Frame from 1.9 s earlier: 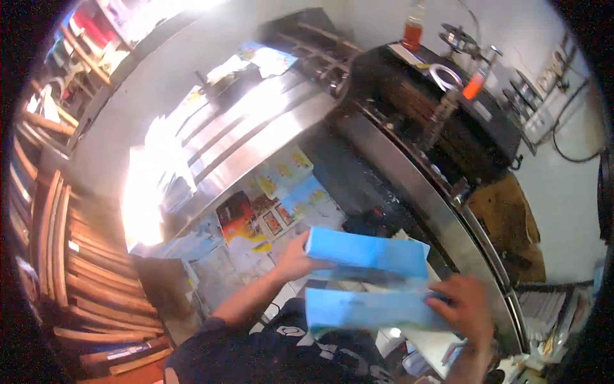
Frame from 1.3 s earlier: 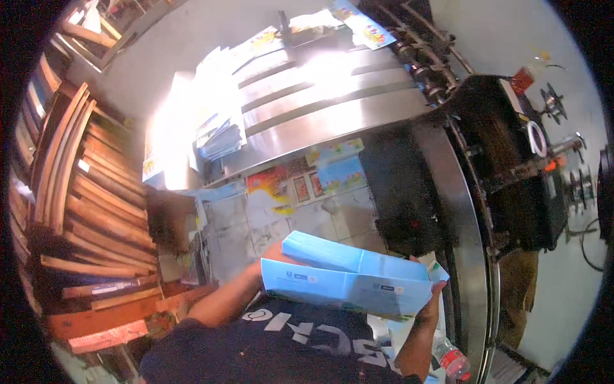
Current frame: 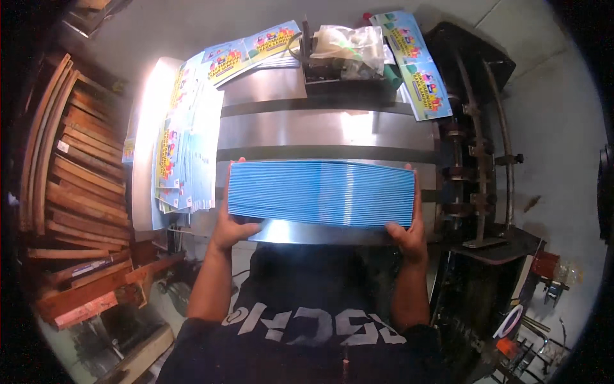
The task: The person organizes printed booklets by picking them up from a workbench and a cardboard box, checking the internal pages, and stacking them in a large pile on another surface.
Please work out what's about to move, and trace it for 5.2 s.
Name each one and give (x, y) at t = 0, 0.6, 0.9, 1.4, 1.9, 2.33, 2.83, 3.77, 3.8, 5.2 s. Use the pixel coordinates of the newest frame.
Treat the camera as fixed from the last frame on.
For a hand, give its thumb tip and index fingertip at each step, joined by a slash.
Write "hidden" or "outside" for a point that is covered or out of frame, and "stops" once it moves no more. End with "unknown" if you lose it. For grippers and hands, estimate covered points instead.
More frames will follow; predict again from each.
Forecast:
stack of blue booklets: (321, 193) (324, 193) (320, 196) (325, 203) (184, 332) (178, 362) (187, 381) outside outside outside
left hand: (263, 223)/(238, 164) (267, 220)/(234, 172) (276, 220)/(233, 172) (272, 237)/(237, 205) (198, 350)/(190, 345) (205, 377)/(206, 377) outside outside outside outside
right hand: (390, 234)/(413, 171) (381, 221)/(413, 179) (379, 218)/(406, 183) (404, 201)/(407, 189) (194, 321)/(183, 293) (172, 347)/(161, 332) (170, 371)/(161, 365) outside outside outside

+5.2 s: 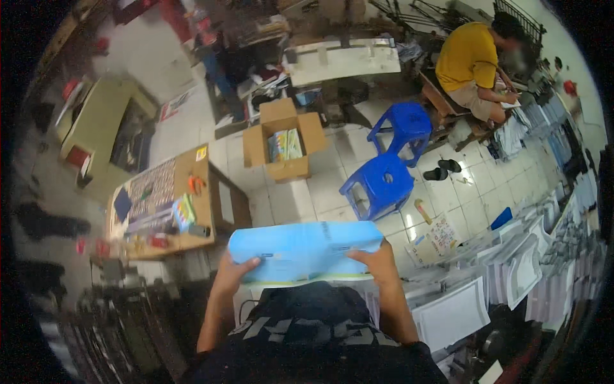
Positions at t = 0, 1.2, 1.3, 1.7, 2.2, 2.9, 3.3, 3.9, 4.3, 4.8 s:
stack of blue booklets: (306, 252) (402, 119) (402, 123) (405, 125) (407, 124) (413, 120) (414, 118) (416, 121) (416, 121) hidden
left hand: (260, 261)/(250, 239) (385, 114)/(384, 115) (390, 118)/(389, 120) (395, 121)/(390, 122) (393, 118)/(388, 121) (410, 116)/(413, 112) (410, 112)/(414, 106) (374, 121)/(381, 108) (396, 186)/(411, 173) (377, 276)/(386, 276)
right hand: (349, 258)/(359, 235) (411, 115)/(411, 116) (411, 117)/(409, 118) (414, 118)/(417, 121) (412, 121)/(412, 127) (416, 128)/(425, 133) (431, 124)/(437, 132) (489, 174)/(485, 173) outside outside

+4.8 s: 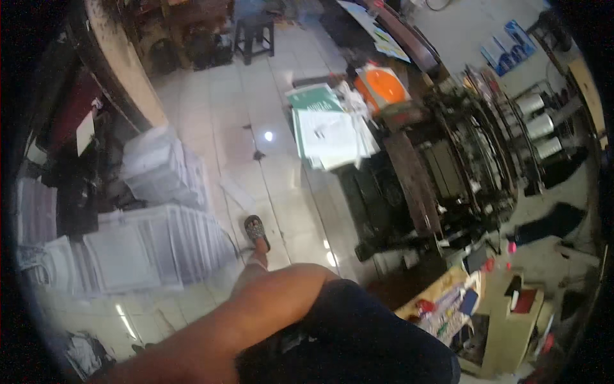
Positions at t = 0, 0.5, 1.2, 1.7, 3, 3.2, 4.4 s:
single blue illustrated booklet: hidden (356, 7) (356, 7) (356, 7) outside outside outside
left hand: (203, 299)/(194, 294) (192, 203)/(189, 202) (179, 81)/(173, 85) (253, 5)/(251, 5) outside outside outside

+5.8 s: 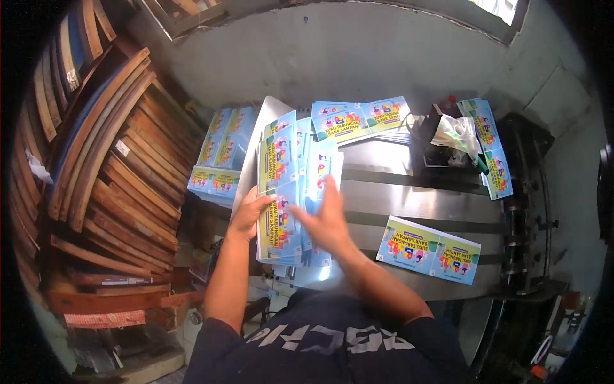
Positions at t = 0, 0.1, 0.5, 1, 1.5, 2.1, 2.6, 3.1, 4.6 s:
stack of blue booklets: (293, 190) (296, 190) (294, 194) (318, 197) (417, 283) (419, 285) (411, 285) (412, 282) (412, 274)
left hand: (272, 194)/(277, 184) (275, 196)/(279, 185) (263, 194)/(272, 182) (319, 243)/(297, 207) (312, 266)/(337, 239) (347, 282)/(363, 257) (351, 266)/(359, 252) (359, 264)/(361, 255) (359, 258)/(365, 250)
right hand: (291, 211)/(328, 181) (305, 203)/(339, 182) (276, 207)/(318, 178) (338, 238)/(346, 192) (433, 302)/(427, 263) (507, 270)/(485, 243) (479, 269)/(473, 249) (473, 264)/(476, 251) (441, 282)/(439, 273)

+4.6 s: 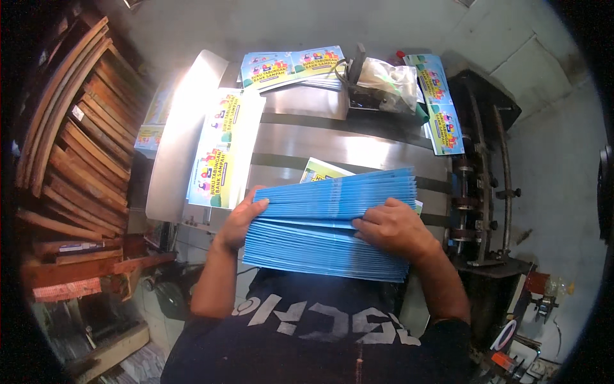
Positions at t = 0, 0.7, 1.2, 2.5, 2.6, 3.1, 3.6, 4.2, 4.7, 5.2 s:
left hand: (263, 200)/(274, 194) (262, 200)/(274, 194) (262, 199)/(274, 193) (267, 238)/(262, 175) (267, 238)/(262, 175) (262, 206)/(269, 182) stops
right hand: (363, 235)/(359, 224) (358, 229)/(362, 226) (371, 232)/(362, 222) (378, 231)/(371, 216) (374, 226)/(369, 212) (357, 219)/(363, 214) (360, 217)/(366, 211) (361, 217)/(361, 201) (373, 228)/(367, 218) (370, 231)/(368, 226)

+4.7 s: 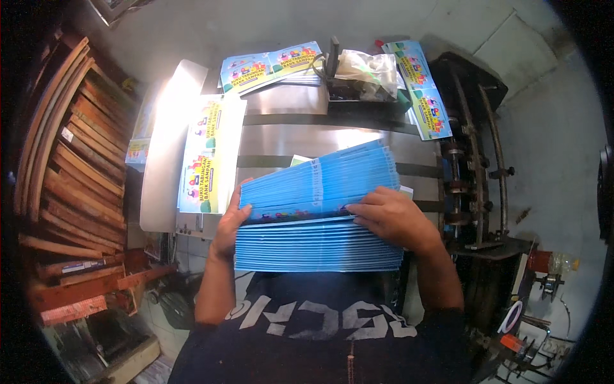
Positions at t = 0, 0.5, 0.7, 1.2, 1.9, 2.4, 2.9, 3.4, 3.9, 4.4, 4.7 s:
right hand: (362, 219)/(355, 210) (359, 223)/(356, 218) (355, 220)/(350, 210) (351, 213)/(347, 205) (365, 260)/(362, 253) (363, 251)/(354, 240) (349, 260)/(345, 248) (347, 258)/(346, 249) (376, 228)/(376, 223) (371, 242)/(371, 221) (382, 242)/(382, 217)

